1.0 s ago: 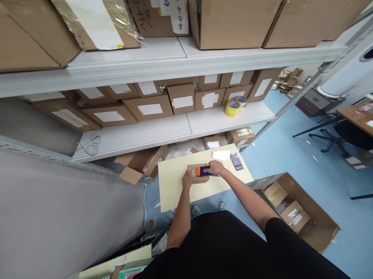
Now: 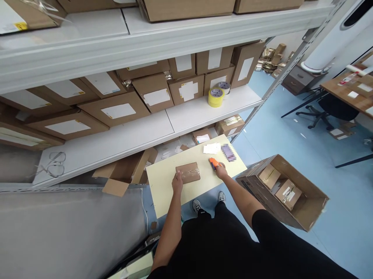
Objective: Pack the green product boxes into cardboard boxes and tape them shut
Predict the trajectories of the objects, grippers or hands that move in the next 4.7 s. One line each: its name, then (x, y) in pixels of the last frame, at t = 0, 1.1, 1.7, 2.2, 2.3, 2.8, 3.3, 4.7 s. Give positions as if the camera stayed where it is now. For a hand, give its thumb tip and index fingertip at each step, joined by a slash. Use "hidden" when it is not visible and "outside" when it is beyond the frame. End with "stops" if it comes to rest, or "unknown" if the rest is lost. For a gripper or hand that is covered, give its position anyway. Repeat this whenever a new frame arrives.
small brown cardboard box: (188, 173) (189, 162) stops
white shipping label: hidden hidden hidden hidden hidden (221, 143) (229, 143) (197, 145)
left hand: (178, 171)/(181, 172) (185, 171)/(183, 166) (205, 149)/(204, 146) (205, 152)/(203, 148) (205, 151)/(203, 145) (213, 145)/(212, 144) (216, 146)/(214, 147) (202, 151)/(199, 151)
right hand: (215, 169)/(215, 167) (207, 164)/(209, 155) (215, 150)/(218, 148) (216, 148)/(216, 150) (217, 147)/(216, 149) (228, 141)/(227, 145) (236, 140)/(239, 145) (215, 149)/(213, 152)

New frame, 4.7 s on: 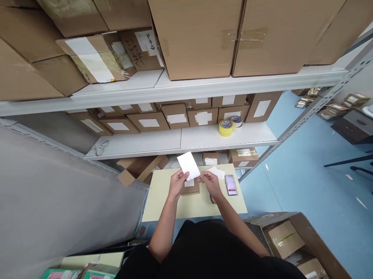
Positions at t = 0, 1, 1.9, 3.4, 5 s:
white shipping label: (188, 165) (192, 180) (118, 184) (186, 182) (182, 184)
left hand: (189, 172)/(189, 171) (191, 181)/(194, 178) (109, 188)/(117, 188) (181, 189)/(178, 190) (179, 190)/(181, 183)
right hand: (201, 175)/(200, 177) (194, 179)/(195, 182) (151, 174)/(155, 172) (188, 187)/(189, 184) (192, 195)/(194, 196)

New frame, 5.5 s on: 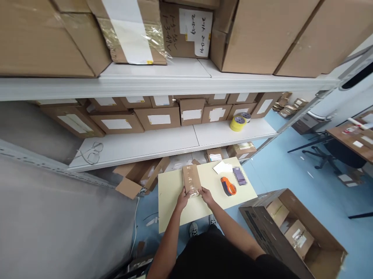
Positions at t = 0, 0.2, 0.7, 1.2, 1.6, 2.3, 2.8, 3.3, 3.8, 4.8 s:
small brown cardboard box: (192, 180) (201, 174) (254, 183) (293, 201) (292, 209) stops
left hand: (193, 190)/(190, 184) (201, 186)/(197, 178) (263, 187)/(259, 180) (316, 202)/(306, 195) (313, 189)/(305, 183) (248, 168)/(241, 159) (216, 173)/(210, 165) (216, 187)/(210, 182) (213, 190)/(207, 184) (222, 188)/(225, 185)
right hand: (198, 188)/(196, 188) (209, 185)/(206, 182) (274, 196)/(268, 194) (330, 221)/(320, 219) (344, 209)/(336, 205) (262, 174)/(259, 167) (235, 178)/(234, 170) (228, 190)/(228, 189) (228, 186)/(229, 184) (231, 184)/(229, 184)

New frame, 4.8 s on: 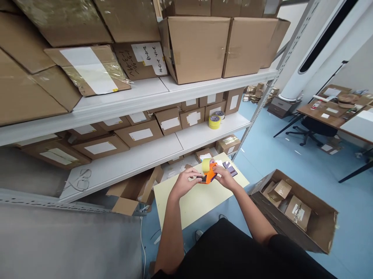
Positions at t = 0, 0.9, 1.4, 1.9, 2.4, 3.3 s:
orange and blue tape dispenser: (209, 172) (213, 161) (215, 144) (201, 136) (206, 134) (206, 134)
left hand: (202, 179)/(204, 177) (206, 151)/(208, 153) (204, 151)/(185, 142) (200, 159)/(194, 154) (189, 189)/(179, 183) outside
right hand: (213, 175)/(211, 176) (215, 164)/(215, 157) (219, 147)/(217, 142) (207, 136)/(204, 130) (202, 159)/(197, 154) outside

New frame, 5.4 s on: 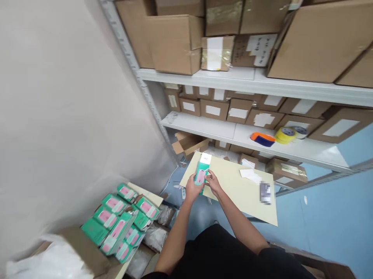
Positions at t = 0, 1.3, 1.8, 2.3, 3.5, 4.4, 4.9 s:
green product box: (202, 170) (222, 158) (219, 160) (215, 164) (214, 164) (214, 169) (215, 169)
right hand: (204, 176)/(205, 170) (221, 155)/(230, 155) (214, 164)/(222, 159) (215, 167)/(218, 164) unknown

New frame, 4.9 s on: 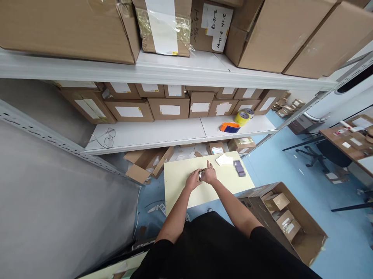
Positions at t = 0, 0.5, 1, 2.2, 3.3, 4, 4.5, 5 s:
mint green tumbler: (201, 176) (204, 163) (212, 162) (220, 163) (220, 163) (233, 158) (237, 158) (237, 159)
left hand: (201, 183)/(201, 170) (198, 179)/(195, 167) (198, 182)/(196, 168) (201, 182)/(203, 178) (225, 165)/(217, 157) (237, 154)/(218, 140) (244, 154)/(223, 141) (243, 153)/(221, 141)
right hand: (201, 177)/(202, 172) (209, 165)/(211, 156) (214, 163)/(218, 154) (221, 164)/(223, 155) (229, 168)/(225, 153) (235, 173)/(237, 152) (239, 173)/(242, 151) (239, 171)/(243, 150)

